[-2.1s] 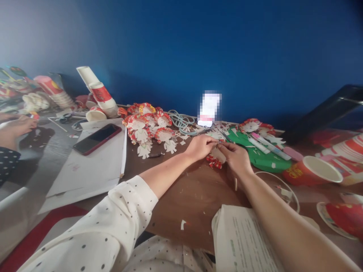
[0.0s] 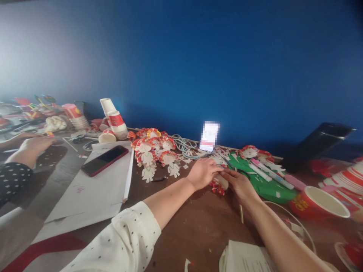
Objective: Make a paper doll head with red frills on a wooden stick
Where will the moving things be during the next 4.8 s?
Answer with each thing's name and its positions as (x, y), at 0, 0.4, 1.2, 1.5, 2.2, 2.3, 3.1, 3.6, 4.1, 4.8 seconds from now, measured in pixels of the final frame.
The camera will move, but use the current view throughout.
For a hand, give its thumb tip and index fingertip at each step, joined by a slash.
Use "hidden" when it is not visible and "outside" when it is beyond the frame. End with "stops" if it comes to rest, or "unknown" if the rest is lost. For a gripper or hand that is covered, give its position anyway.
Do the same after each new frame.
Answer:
left hand: (220, 172)/(224, 171) (220, 173)/(220, 171) (218, 173)/(217, 177) (218, 173)/(216, 176) (217, 172)/(219, 173) (217, 172)/(218, 174) (215, 169)/(221, 170) (219, 170)/(217, 169) stops

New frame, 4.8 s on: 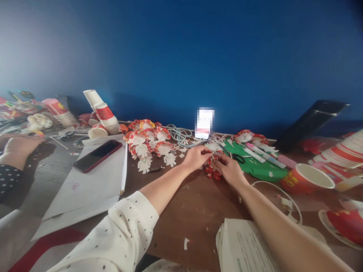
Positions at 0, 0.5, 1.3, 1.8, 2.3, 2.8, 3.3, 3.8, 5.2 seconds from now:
left hand: (211, 154)/(212, 153) (211, 155)/(213, 155) (212, 156)/(214, 158) (211, 156)/(213, 157) (211, 158)/(210, 160) (212, 156)/(213, 158) (213, 156)/(215, 159) (212, 159)/(212, 160) (212, 156)/(214, 157)

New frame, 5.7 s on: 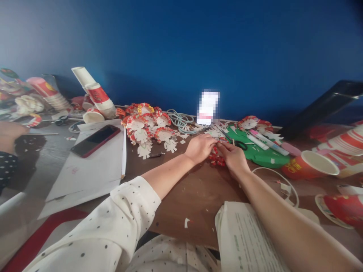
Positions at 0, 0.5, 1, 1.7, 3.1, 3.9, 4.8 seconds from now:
left hand: (214, 143)/(217, 144) (217, 141)/(219, 141) (216, 143)/(222, 144) (220, 140)/(214, 128) (217, 141)/(218, 139) (215, 141)/(217, 139) (220, 142)/(220, 141)
right hand: (216, 143)/(213, 144) (216, 145)/(212, 146) (215, 148)/(211, 147) (222, 143)/(219, 137) (219, 142)/(216, 140) stops

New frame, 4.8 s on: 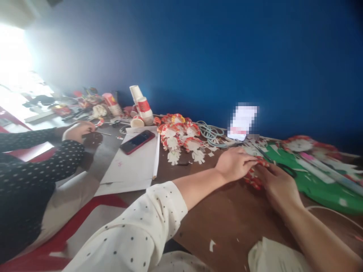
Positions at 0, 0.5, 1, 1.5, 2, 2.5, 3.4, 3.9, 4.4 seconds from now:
red-frilled paper doll head on a wooden stick: (256, 175) (253, 174) stops
left hand: (257, 161)/(256, 161) (256, 161)/(255, 161) (250, 162)/(249, 162) (251, 162)/(251, 161) (251, 164)/(253, 157) (247, 160)/(252, 161) stops

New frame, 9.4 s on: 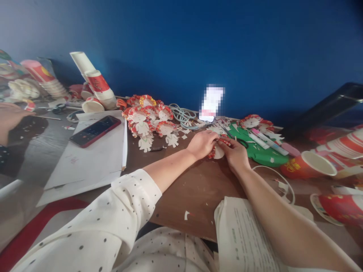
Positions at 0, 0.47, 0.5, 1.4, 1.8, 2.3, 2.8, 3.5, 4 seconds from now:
left hand: (215, 140)/(219, 141) (216, 139)/(220, 140) (215, 139)/(219, 140) (214, 130)/(217, 132) (219, 138)/(222, 138) (217, 138)/(219, 138) stops

